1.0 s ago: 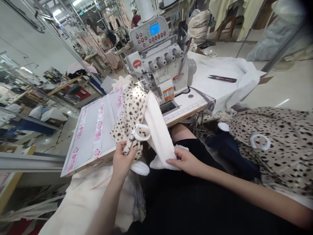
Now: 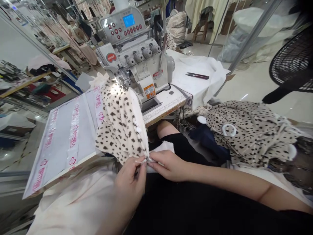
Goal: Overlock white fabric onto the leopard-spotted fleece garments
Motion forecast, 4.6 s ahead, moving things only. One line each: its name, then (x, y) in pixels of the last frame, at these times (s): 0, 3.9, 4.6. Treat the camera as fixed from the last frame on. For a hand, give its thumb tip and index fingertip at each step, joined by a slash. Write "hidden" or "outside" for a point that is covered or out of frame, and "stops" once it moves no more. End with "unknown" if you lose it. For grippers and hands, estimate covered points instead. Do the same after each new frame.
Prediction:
leopard-spotted fleece garment: (120, 124) (113, 110) (119, 111)
left hand: (142, 166)/(145, 161) (103, 125)/(108, 129) (120, 94)/(119, 93)
right hand: (151, 164)/(157, 168) (148, 122)/(146, 127) (146, 122)/(145, 127)

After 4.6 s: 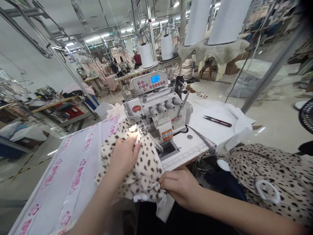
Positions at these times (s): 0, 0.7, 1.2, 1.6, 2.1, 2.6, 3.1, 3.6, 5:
leopard-spotted fleece garment: (137, 163) (134, 157) (133, 160) (132, 161) (130, 161) (131, 159) (131, 158) (129, 158) (135, 136)
white fabric piece: (165, 205) (155, 203) (149, 206) (150, 200) (151, 195) (153, 191) (153, 197) (153, 194) hidden
left hand: (140, 143)/(139, 137) (132, 127)/(129, 123) (125, 133)/(123, 130) (126, 133)/(125, 124) (123, 132)/(127, 126) (124, 131)/(127, 122) (129, 126)/(133, 126) (127, 128)/(130, 131) (129, 128)/(132, 130)
right hand: (167, 185)/(165, 193) (163, 171)/(158, 177) (162, 169)/(158, 176) (162, 169)/(158, 175) (162, 169)/(158, 174) (162, 171)/(157, 174) (162, 169)/(157, 172) (160, 167)/(155, 170) unknown

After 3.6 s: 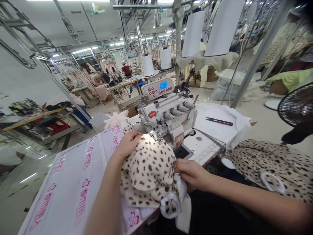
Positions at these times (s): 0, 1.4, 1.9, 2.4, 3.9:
leopard-spotted fleece garment: (148, 168) (151, 143) (154, 149) (158, 156) (164, 148)
white fabric piece: (183, 206) hidden hidden hidden (205, 192)

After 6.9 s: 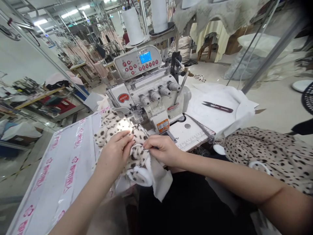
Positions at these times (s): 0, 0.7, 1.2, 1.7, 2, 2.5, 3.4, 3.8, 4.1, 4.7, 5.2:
leopard-spotted fleece garment: (126, 142) (122, 143) (116, 137) (117, 135) (120, 133) (120, 130) (114, 131) (112, 131) (112, 132) (113, 137) (114, 135)
white fabric piece: (160, 178) (154, 172) (153, 171) (148, 167) (146, 170) (148, 173) (152, 170) (152, 170) (151, 165) (150, 166) (136, 193)
left hand: (133, 142)/(134, 137) (127, 132)/(130, 133) (123, 158)/(115, 152) (118, 165)/(110, 169) (124, 155)/(117, 146) (132, 152)/(132, 141) (139, 142)/(138, 141) (140, 136)/(138, 141) (141, 145)/(135, 133) (130, 162)/(122, 154) (127, 157)/(135, 151)
right hand: (151, 148)/(146, 153) (145, 137)/(142, 141) (149, 149)/(148, 145) (148, 160)/(151, 159) (142, 167)/(142, 166) (141, 172)/(146, 175) (146, 165)/(158, 168) (145, 159)/(154, 164) (146, 152)/(152, 157) (147, 159)/(151, 164) (131, 168)/(131, 169)

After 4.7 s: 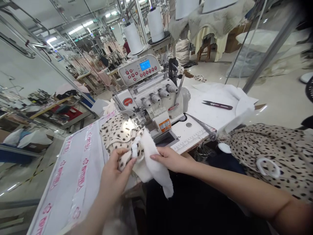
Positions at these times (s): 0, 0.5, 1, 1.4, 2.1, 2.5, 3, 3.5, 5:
leopard-spotted fleece garment: (120, 137) (121, 134) (123, 135) (120, 133) (121, 133) (116, 131) (118, 133) (116, 133) (122, 154)
white fabric piece: (155, 163) (142, 187) (151, 173) (150, 169) (152, 163) (149, 162) (152, 163) (154, 166) (155, 164)
left hand: (136, 159)/(129, 152) (133, 154)/(140, 148) (138, 152)/(148, 142) (137, 146)/(146, 137) (137, 148)/(145, 138) (135, 140)/(143, 132) (142, 141)/(145, 135) (146, 138)/(144, 141) (136, 185)/(142, 178)
right hand: (152, 157)/(156, 161) (137, 165)/(138, 166) (154, 162)/(159, 166) (152, 155)/(158, 159) (153, 154)/(161, 158) (149, 147)/(159, 150) (152, 153)/(159, 157) (151, 152)/(159, 156) (158, 166)/(157, 151)

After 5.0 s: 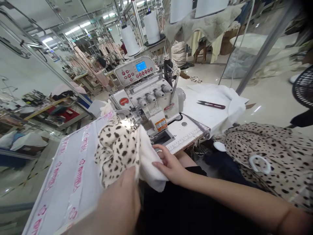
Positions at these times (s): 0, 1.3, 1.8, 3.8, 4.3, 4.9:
leopard-spotted fleece garment: (117, 151) (131, 172) (130, 171) (123, 157) (113, 137) (113, 134)
white fabric piece: (151, 162) (173, 207) (171, 204) (155, 195) (135, 164) (129, 151)
left hand: (131, 181)/(137, 174) outside outside unknown
right hand: (153, 163)/(152, 149) outside outside (177, 191)/(174, 200) (155, 156)/(152, 161) (149, 144)/(146, 147)

